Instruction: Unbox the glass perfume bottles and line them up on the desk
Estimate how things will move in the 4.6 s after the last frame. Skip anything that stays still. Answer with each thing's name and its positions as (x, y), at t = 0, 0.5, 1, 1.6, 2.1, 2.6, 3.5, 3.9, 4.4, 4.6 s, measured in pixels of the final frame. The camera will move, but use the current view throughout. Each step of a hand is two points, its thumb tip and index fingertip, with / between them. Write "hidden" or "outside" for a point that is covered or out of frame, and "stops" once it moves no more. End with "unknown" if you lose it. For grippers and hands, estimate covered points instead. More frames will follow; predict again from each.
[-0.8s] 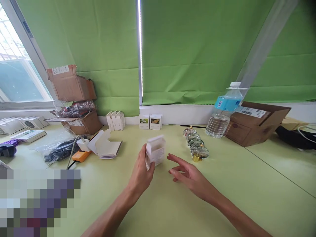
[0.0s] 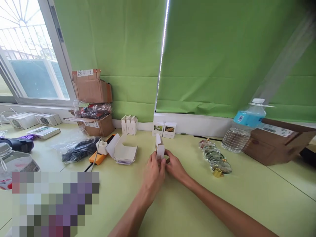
white perfume box: (159, 147) (138, 126) stops
white perfume box with green picture: (157, 128) (157, 128) (158, 125) (157, 131) (160, 144) (183, 184) (198, 190) (201, 194) (197, 188) (193, 187)
left hand: (163, 160)/(159, 153) (145, 149)/(146, 150) (146, 149)/(147, 151) (148, 151)/(148, 151) (150, 152)/(149, 151) (179, 166)/(181, 171) (205, 202)/(194, 178) (212, 209)/(199, 183) (207, 202)/(194, 179) (203, 198)/(189, 175)
right hand: (161, 160)/(160, 150) (139, 134)/(141, 132) (153, 131)/(151, 127) (160, 134)/(157, 126) (164, 148)/(160, 143) (189, 181)/(179, 167) (209, 191)/(196, 183) (210, 195)/(208, 196) (208, 188)/(197, 182) (200, 181)/(194, 168)

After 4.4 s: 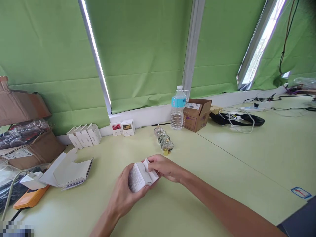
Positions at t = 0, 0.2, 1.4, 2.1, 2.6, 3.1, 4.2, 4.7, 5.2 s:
white perfume box with green picture: (141, 176) (139, 177) (140, 181) (140, 181) (140, 180) (134, 178) (114, 182) stops
silver perfume cap: hidden hidden hidden hidden hidden (150, 166) (151, 173) (149, 168) (157, 154)
left hand: (147, 185)/(140, 169) (145, 183)/(137, 167) (147, 194)/(141, 171) (146, 194)/(142, 169) (144, 193)/(140, 168) (137, 189)/(134, 168) (151, 194)/(146, 171) (152, 192)/(144, 170) (150, 188)/(140, 170)
right hand: (149, 172)/(142, 170) (146, 168)/(143, 157) (146, 187)/(148, 187) (146, 190)/(146, 185) (147, 188)/(151, 183) (148, 172)/(149, 174) (152, 178)/(156, 179) (148, 174)/(144, 168) (152, 157)/(152, 157)

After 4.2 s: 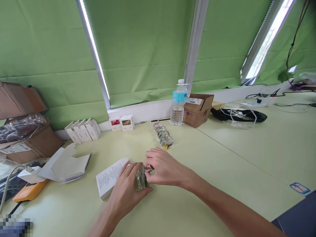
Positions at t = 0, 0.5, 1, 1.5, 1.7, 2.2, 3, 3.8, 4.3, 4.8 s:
round glass perfume bottle: (141, 178) (142, 179) (140, 175) (139, 176) (140, 176) (142, 171) (170, 147) stops
silver perfume cap: (149, 169) (148, 163) (156, 149) (156, 162) (155, 165) (155, 165) (155, 164) (155, 163) (170, 157) hidden
left hand: (149, 188)/(144, 166) (150, 186)/(142, 165) (148, 183)/(139, 165) (144, 189)/(139, 162) (138, 182)/(138, 168) (141, 179)/(137, 171) (145, 179)/(145, 182) stops
right hand: (150, 173)/(154, 174) (146, 170)/(143, 163) (150, 153)/(151, 153) (157, 170)/(156, 165) (154, 175)/(154, 165) (151, 182)/(146, 168) (174, 153)/(171, 147) (154, 171)/(150, 165) (176, 159)/(169, 160) (173, 160)/(178, 165)

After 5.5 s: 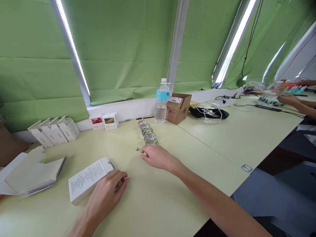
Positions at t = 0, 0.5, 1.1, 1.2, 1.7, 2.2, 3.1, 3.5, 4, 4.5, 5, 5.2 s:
white perfume box with green picture: (90, 179) (90, 179) (90, 179) (90, 179) (90, 179) (90, 179) (90, 179) (100, 171) (116, 167) (111, 168) (101, 185) (101, 185)
white folded cardboard insert: hidden hidden hidden hidden hidden hidden hidden hidden hidden (134, 134) (125, 156) (126, 154)
left hand: (127, 179)/(128, 181) (128, 180)/(128, 181) (128, 180)/(128, 180) (128, 180)/(128, 181) (127, 179)/(128, 181) (127, 180)/(128, 181) (127, 180)/(128, 180) (106, 177)/(99, 159) (114, 175)/(114, 155) (119, 176)/(108, 154) (126, 179)/(111, 151) (124, 176)/(116, 152)
right hand: (143, 156)/(146, 158) (141, 155)/(139, 159) (147, 162)/(145, 166) (148, 163)/(146, 167) (150, 161)/(146, 165) (151, 163)/(146, 163) (147, 170)/(147, 173) (138, 172)/(138, 177) (126, 166)/(127, 163) (149, 132)/(147, 139) (139, 142)/(136, 145) (140, 139)/(139, 147)

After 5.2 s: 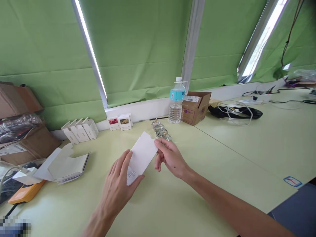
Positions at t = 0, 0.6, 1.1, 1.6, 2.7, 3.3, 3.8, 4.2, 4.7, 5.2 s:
white perfume box with green picture: (130, 176) (130, 176) (130, 176) (130, 176) (130, 176) (130, 176) (130, 176) (125, 178) (117, 154) (119, 155)
white folded cardboard insert: (142, 154) (120, 154) (128, 151) (76, 145) (66, 160) (68, 161) (68, 163) stops
left hand: (141, 176)/(132, 152) (109, 154)/(112, 156) (118, 156)/(117, 150) (79, 157)/(66, 149) (62, 160)/(63, 159) (62, 164)/(64, 164) (64, 160)/(61, 155) (127, 175)/(122, 162) (119, 160)/(115, 153) (116, 161)/(120, 159)
right hand: (156, 140)/(155, 148) (145, 159)/(143, 161) (147, 153)/(144, 152) (146, 152)/(143, 149) (145, 158)/(142, 157) (144, 160)/(141, 160) (143, 163)/(140, 164) (138, 173)/(135, 172) (140, 168)/(135, 161) (118, 172)/(118, 157)

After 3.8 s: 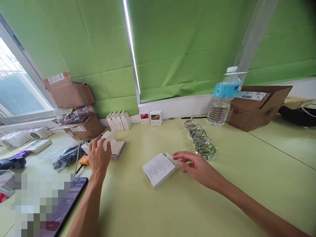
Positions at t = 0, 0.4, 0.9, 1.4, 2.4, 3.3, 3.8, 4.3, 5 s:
white perfume box with green picture: (159, 170) (159, 170) (151, 146) (153, 148) (130, 120) stops
white perfume box with yellow picture: (156, 118) (156, 118) (156, 118) (156, 118) (156, 118) (155, 125) (164, 161) (169, 166) (177, 177)
left hand: (110, 142)/(108, 138) (160, 168)/(154, 155) (153, 153)/(149, 146) (151, 153)/(153, 151) (132, 142)/(137, 147) (136, 144)/(138, 150) (152, 154)/(153, 147) (176, 179)/(168, 156) (185, 187)/(179, 167)
right hand: (178, 161)/(173, 161) (172, 169)/(167, 168) (176, 164)/(169, 157) (153, 163)/(152, 149) (131, 128)/(133, 125) (159, 128)/(154, 123) (173, 166)/(162, 153) (181, 162)/(171, 158) (190, 180)/(177, 172)

